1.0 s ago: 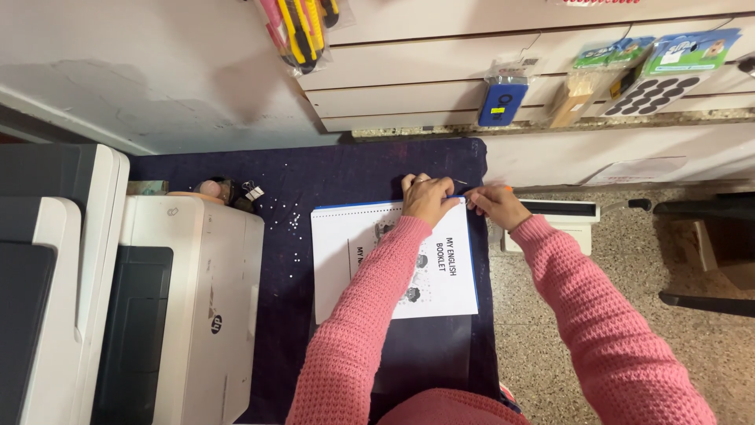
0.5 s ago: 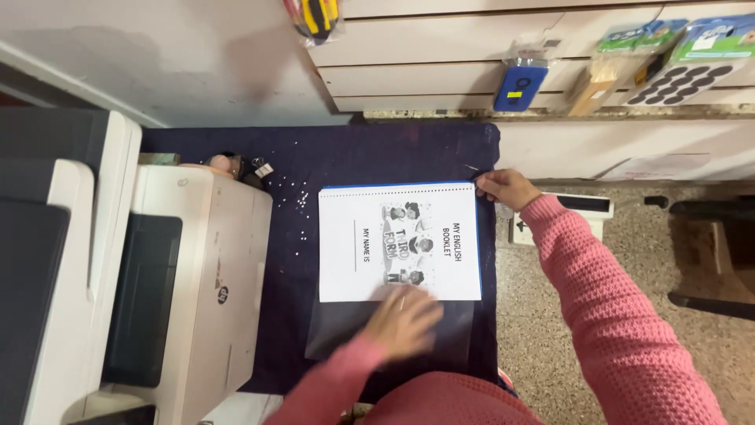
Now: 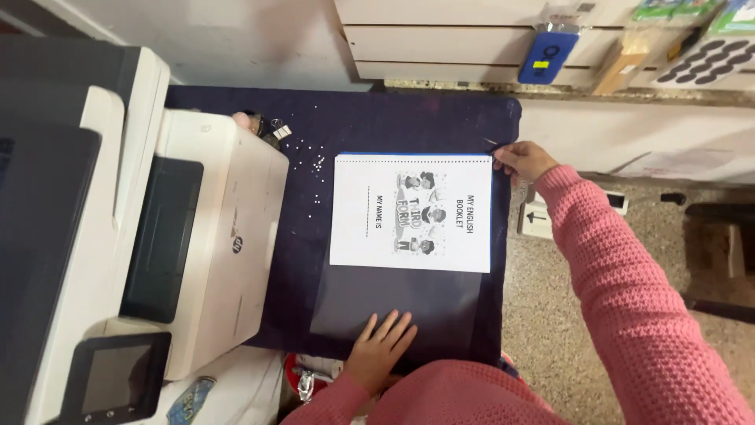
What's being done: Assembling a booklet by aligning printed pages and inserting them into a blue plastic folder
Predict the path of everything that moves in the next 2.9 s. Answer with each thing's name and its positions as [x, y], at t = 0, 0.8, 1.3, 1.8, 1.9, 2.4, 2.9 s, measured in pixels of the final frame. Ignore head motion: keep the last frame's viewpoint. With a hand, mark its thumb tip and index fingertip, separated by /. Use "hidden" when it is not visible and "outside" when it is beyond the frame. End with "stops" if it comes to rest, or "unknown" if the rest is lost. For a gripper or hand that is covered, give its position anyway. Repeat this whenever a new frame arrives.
clear plastic cover sheet: [395, 303] [403, 245] [424, 220] [417, 215] stops
left hand: [407, 368]/[415, 330] [371, 301]/[380, 291] [448, 268]/[449, 232] [487, 179]/[486, 160] [483, 170]/[481, 160] [492, 159]/[490, 159] [492, 162]/[486, 163]

